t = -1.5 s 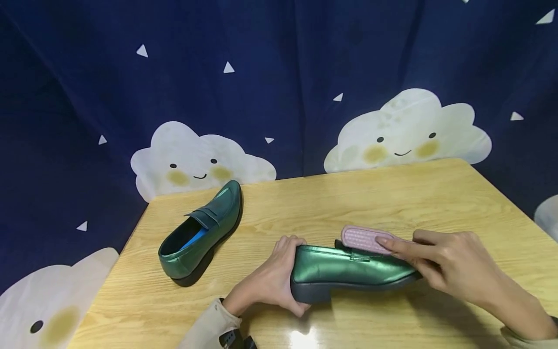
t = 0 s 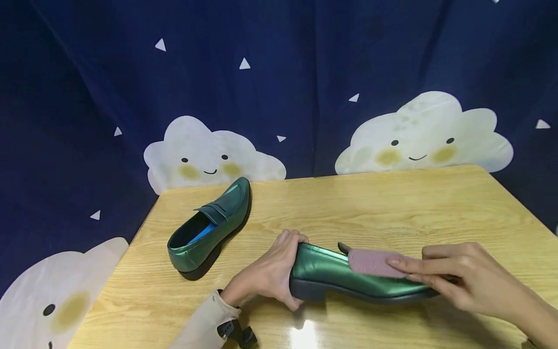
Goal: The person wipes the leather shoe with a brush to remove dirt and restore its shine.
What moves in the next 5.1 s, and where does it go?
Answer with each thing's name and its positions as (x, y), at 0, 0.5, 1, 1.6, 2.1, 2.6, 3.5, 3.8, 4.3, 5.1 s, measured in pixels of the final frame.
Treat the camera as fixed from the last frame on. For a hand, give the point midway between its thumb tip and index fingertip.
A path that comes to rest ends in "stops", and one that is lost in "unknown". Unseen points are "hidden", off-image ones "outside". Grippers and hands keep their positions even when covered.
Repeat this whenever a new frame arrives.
green leather loafer: (357, 274) (355, 273) (356, 274) (359, 273) (361, 273) (355, 274) (350, 266) (347, 267) (348, 274) (356, 274)
pink shoe brush: (389, 265) (392, 269) (394, 269) (400, 264) (406, 256) (393, 273) (392, 260) (397, 275) (404, 281) (432, 260)
left hand: (309, 271) (309, 270) (309, 271) (310, 272) (310, 274) (310, 274) (331, 264) (327, 265) stops
right hand: (405, 267) (409, 271) (409, 272) (415, 268) (419, 266) (412, 273) (407, 265) (412, 271) (422, 276) (448, 269)

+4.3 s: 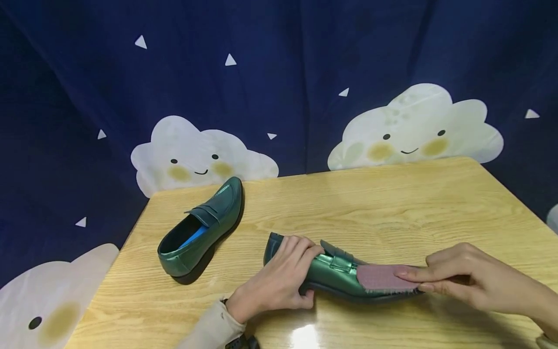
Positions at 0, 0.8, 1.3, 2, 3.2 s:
green leather loafer: (342, 272) (350, 272) (351, 274) (302, 234) hidden
pink shoe brush: (398, 278) (424, 256) (431, 258) (432, 240) hidden
left hand: (320, 270) (320, 268) (321, 270) (282, 262) unknown
right hand: (415, 273) (441, 264) (452, 266) (445, 247) unknown

